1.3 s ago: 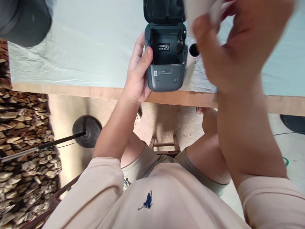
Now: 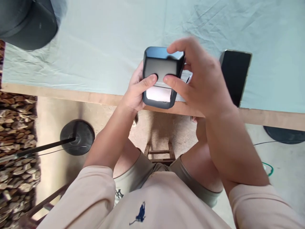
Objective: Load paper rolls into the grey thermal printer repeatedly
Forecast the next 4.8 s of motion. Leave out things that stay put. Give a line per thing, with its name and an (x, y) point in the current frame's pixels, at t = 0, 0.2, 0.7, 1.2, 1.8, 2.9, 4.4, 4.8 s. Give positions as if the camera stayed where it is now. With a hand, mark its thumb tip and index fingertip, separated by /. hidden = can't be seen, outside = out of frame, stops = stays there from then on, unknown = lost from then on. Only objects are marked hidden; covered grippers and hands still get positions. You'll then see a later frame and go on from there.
grey thermal printer: (162, 76) (163, 76) (167, 76) (168, 80) (164, 73) (164, 74) (166, 78) (166, 78)
white paper roll with narrow core: (159, 94) (161, 91) (169, 71) (169, 77) hidden hidden (221, 50) (221, 50)
white paper roll with wide core: (189, 79) (189, 79) (189, 79) (189, 79) (189, 79) (228, 30) (167, 67) (170, 74)
left hand: (158, 75)/(161, 59) (147, 62)/(163, 59) (146, 59)/(162, 59) (157, 69)/(166, 56) (149, 62)/(164, 60) (152, 62)/(165, 58) (154, 66)/(164, 56) (156, 68)/(163, 56)
right hand: (169, 80)/(169, 56) (173, 74)/(175, 50) (191, 43)/(197, 33) (175, 79)/(170, 66) unknown

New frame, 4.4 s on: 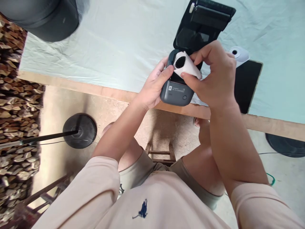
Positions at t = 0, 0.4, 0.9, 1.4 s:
white paper roll with wide core: (186, 66) (187, 73) (182, 80) (169, 94)
left hand: (171, 65)/(182, 56) (172, 67)/(180, 56) (180, 84)/(178, 56) (166, 65)/(175, 70)
right hand: (186, 75)/(195, 68) (190, 74)/(191, 69) (224, 50)/(237, 30) (178, 78)/(190, 47)

